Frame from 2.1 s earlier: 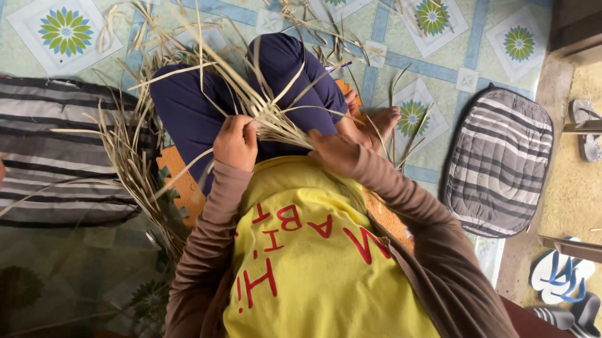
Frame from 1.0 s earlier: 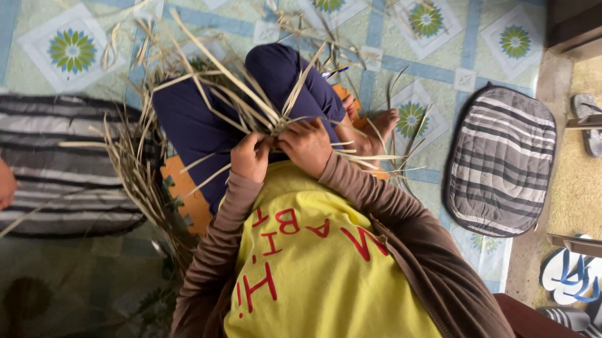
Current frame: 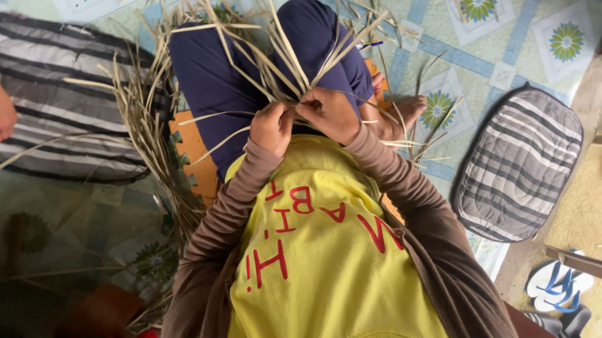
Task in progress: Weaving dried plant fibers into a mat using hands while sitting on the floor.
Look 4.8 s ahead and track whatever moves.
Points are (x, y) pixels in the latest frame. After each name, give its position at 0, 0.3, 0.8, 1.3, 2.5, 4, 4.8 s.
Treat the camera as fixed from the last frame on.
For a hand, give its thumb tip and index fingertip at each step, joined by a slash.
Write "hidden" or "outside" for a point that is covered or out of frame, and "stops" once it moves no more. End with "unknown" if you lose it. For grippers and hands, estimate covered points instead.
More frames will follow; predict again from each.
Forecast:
left hand: (293, 106)/(294, 107) (293, 106)/(291, 112) (289, 111)/(287, 109) (285, 110)/(284, 113) (294, 102)/(286, 112) (289, 108)/(281, 109) (283, 102)/(280, 106)
right hand: (300, 109)/(304, 106) (296, 102)/(304, 106) (378, 67)/(372, 77) (272, 126)/(278, 127) (320, 105)/(322, 106) (311, 91)/(309, 94) (312, 110)/(322, 88)

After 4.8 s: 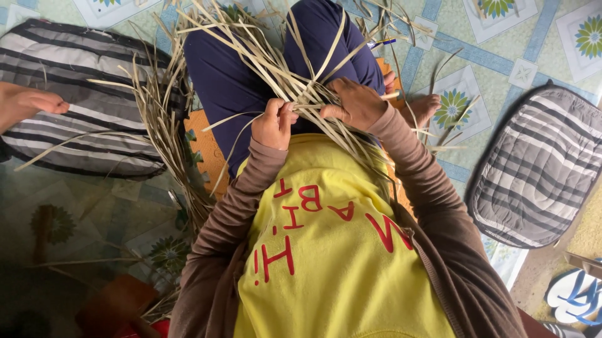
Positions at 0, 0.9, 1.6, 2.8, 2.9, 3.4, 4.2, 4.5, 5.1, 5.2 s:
partly woven bunch of dried plant fibers: (307, 98) (304, 100) (294, 101) (303, 103) (305, 104) (309, 106) (310, 97) (312, 93) stops
left hand: (290, 105)/(287, 109) (305, 119)/(270, 82) (291, 78)/(268, 51) (310, 104)/(303, 99) (309, 102)/(303, 102) (304, 105)/(310, 104) (305, 107)/(305, 111) (311, 95)/(304, 97) (314, 84)/(306, 97) (310, 79)/(308, 90)
right hand: (320, 112)/(331, 89) (306, 116)/(313, 97) (321, 111)/(314, 85) (311, 142)/(320, 95) (307, 138)/(322, 93) (310, 116)/(321, 111) (303, 118)/(312, 117) (398, 86)/(391, 65) (303, 123)/(335, 55) (302, 115)/(326, 66)

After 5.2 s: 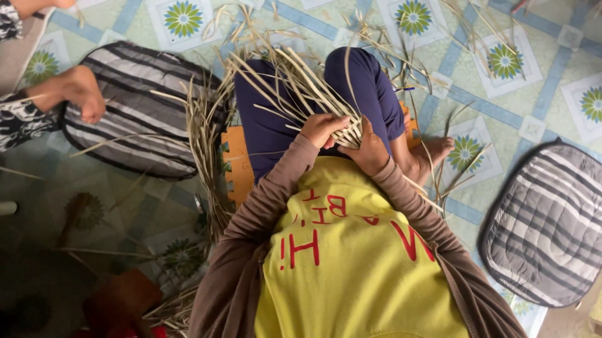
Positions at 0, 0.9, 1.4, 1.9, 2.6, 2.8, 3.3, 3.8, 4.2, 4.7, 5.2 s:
partly woven bunch of dried plant fibers: (347, 130) (351, 121) (350, 121) (346, 120) (347, 119) (353, 118) (352, 124) (362, 120) (359, 121) (354, 126) (351, 128)
left hand: (349, 120)/(345, 129) (307, 95)/(308, 96) (333, 124)/(337, 121) (348, 114)/(346, 110) (341, 111)/(336, 102) (315, 114)/(318, 115) (334, 131)/(338, 127) (315, 105)/(293, 89) (343, 117)/(346, 108) (349, 138)/(343, 119) (342, 131)/(339, 129)
right hand: (336, 150)/(361, 113) (350, 137)/(360, 126) (341, 139)/(355, 120) (343, 142)/(352, 118) (345, 135)/(350, 118) (344, 131)/(351, 121) (341, 137)/(354, 156) (356, 121)/(349, 135) (357, 126)/(345, 144) (351, 131)/(343, 153) (348, 128)/(358, 160)

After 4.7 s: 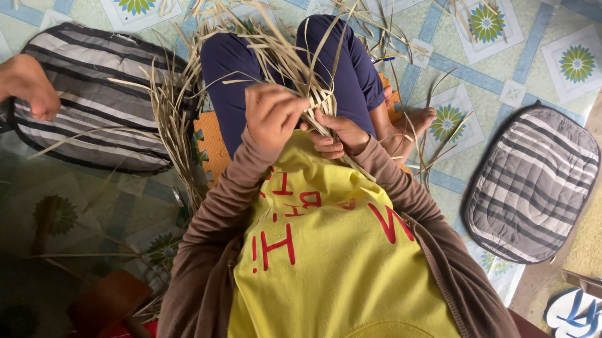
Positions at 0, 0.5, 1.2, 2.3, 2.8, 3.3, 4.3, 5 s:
partly woven bunch of dried plant fibers: (321, 101) (318, 103) (320, 106) (323, 108) (325, 105) (323, 107) (325, 99) (328, 86)
left hand: (314, 115)/(307, 94) (308, 107)/(305, 106) (309, 110)/(308, 107) (314, 109)/(313, 103) (318, 114)/(323, 105) (318, 112)/(319, 98) (324, 109)/(320, 104) (313, 110)/(310, 111)
right hand: (320, 106)/(313, 131) (315, 104)/(328, 139) (319, 124)/(313, 134) (327, 122)/(319, 135) (322, 117)/(324, 115) (322, 123)/(331, 103) (325, 123)/(335, 95) (348, 97)/(345, 66)

